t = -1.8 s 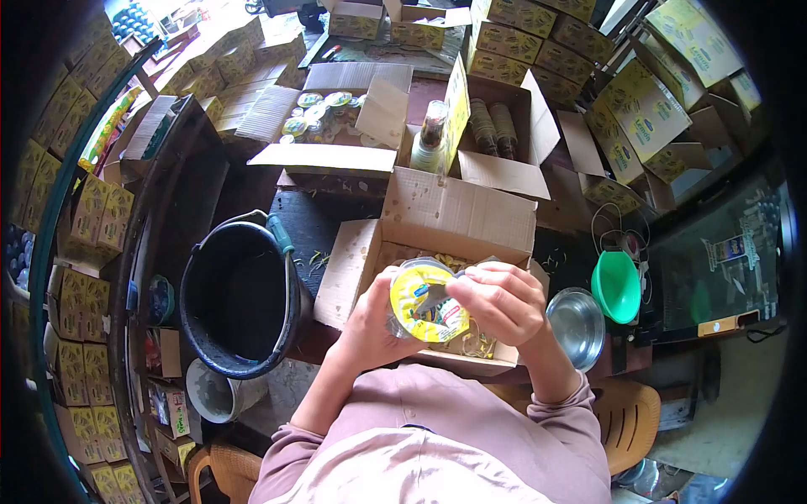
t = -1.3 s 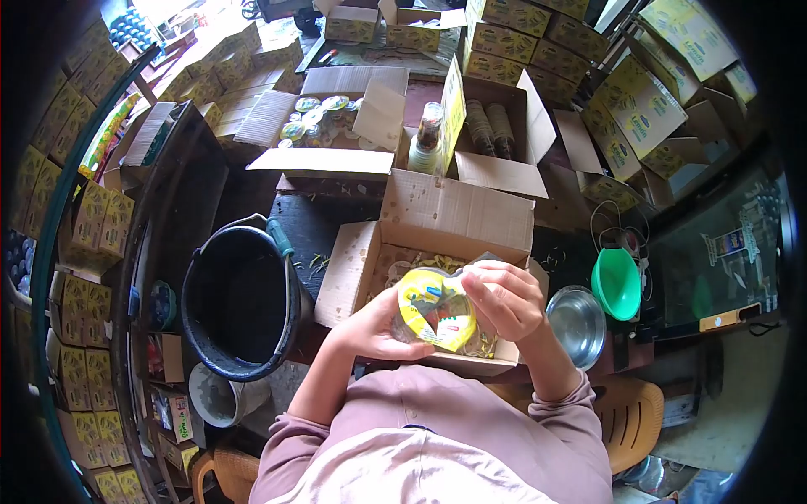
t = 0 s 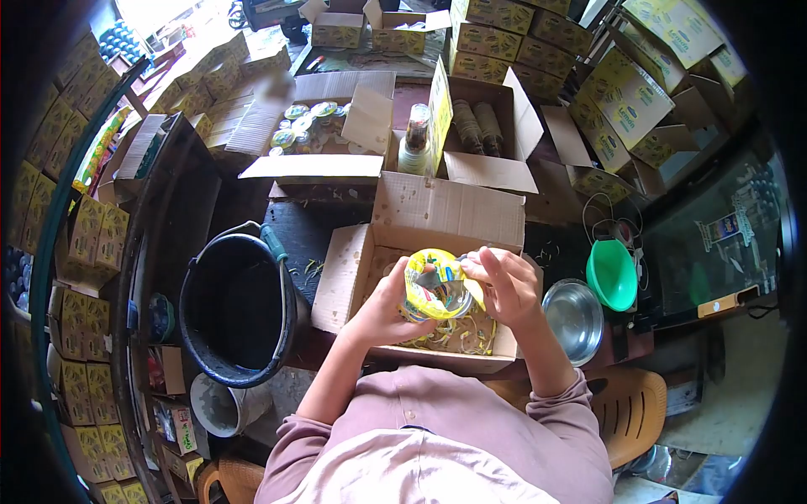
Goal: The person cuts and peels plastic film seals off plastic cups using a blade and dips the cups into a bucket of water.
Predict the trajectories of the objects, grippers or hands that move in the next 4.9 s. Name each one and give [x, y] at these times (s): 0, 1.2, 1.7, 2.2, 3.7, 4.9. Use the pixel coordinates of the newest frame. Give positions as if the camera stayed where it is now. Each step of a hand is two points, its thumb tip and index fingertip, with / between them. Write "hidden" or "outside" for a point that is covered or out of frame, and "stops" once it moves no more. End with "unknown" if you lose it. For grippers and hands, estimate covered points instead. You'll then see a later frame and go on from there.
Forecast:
clear plastic cup with yellow film seal: [435, 287] [440, 285] [443, 292] [445, 318] [420, 271] [409, 302]
small metal blade: [472, 256] [478, 250] [480, 256] [483, 260] [462, 279] [480, 277]
left hand: [436, 321]/[425, 261] [443, 320]/[434, 260] [446, 325]/[446, 287] [435, 363]/[460, 329] [408, 289]/[418, 248] [422, 337]/[408, 271]
right hand: [468, 272]/[477, 242] [471, 280]/[468, 261] [471, 275]/[473, 254] [465, 294]/[467, 283] [480, 289]/[486, 274] [481, 289]/[487, 281]

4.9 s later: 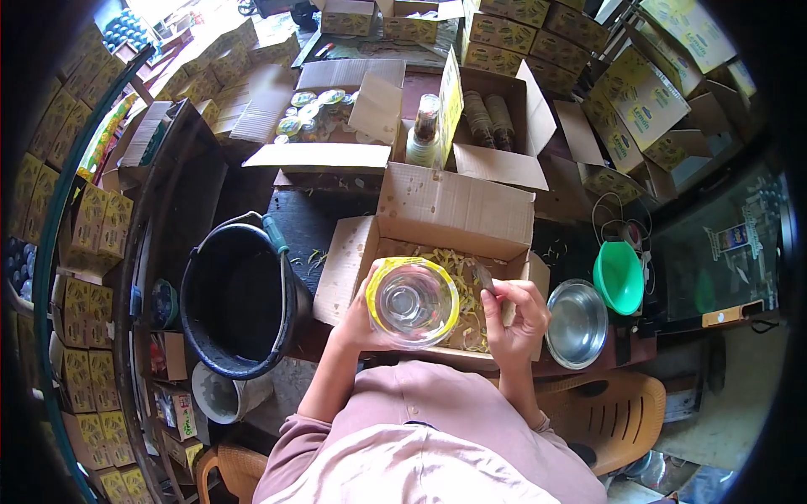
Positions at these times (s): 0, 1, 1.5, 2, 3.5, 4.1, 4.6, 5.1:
small metal blade: [485, 280] [473, 281] [475, 287] [476, 295] [472, 286] [482, 288] [480, 284] [477, 290]
left hand: [423, 339]/[410, 270] [432, 315]/[399, 258] [437, 312]/[405, 258] [437, 313]/[398, 260] [442, 320]/[400, 267] [442, 328]/[427, 279] [444, 327]/[435, 285] [438, 333]/[420, 271]
right hand: [485, 293]/[493, 285] [480, 293]/[487, 290] [467, 301]/[484, 297] [467, 310]/[484, 308] [466, 304]/[479, 299] [472, 308]/[486, 307] [470, 305]/[484, 303] [465, 311]/[480, 311]

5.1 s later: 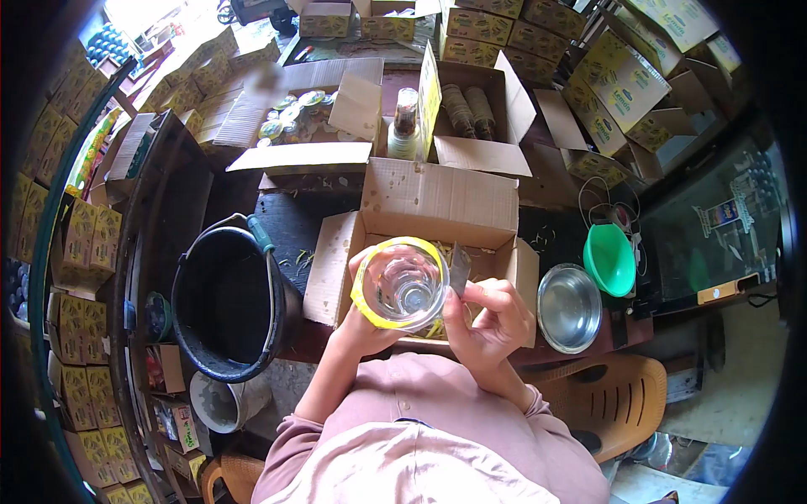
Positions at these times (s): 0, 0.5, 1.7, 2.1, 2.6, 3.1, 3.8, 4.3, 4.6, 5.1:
clear plastic cup with yellow film seal: [402, 285] [406, 284] [400, 282] [408, 274] [405, 273] [405, 275] [417, 291] [401, 282] [397, 282] [405, 272]
left hand: [426, 320]/[402, 257] [427, 318]/[406, 257] [415, 323]/[403, 243] [415, 304]/[406, 239] [434, 304]/[397, 244] [432, 307]/[398, 245] [430, 324]/[414, 260] [405, 314]/[397, 246] [404, 316]/[402, 245] [415, 307]/[400, 239]
right hand: [449, 292]/[464, 290] [451, 288]/[463, 287] [456, 286]/[469, 278] [448, 281]/[457, 275] [452, 281]/[460, 278] [456, 287]/[467, 284] [460, 283]/[471, 279] [459, 289]/[472, 284] [462, 285]/[471, 278] [452, 287]/[463, 280]

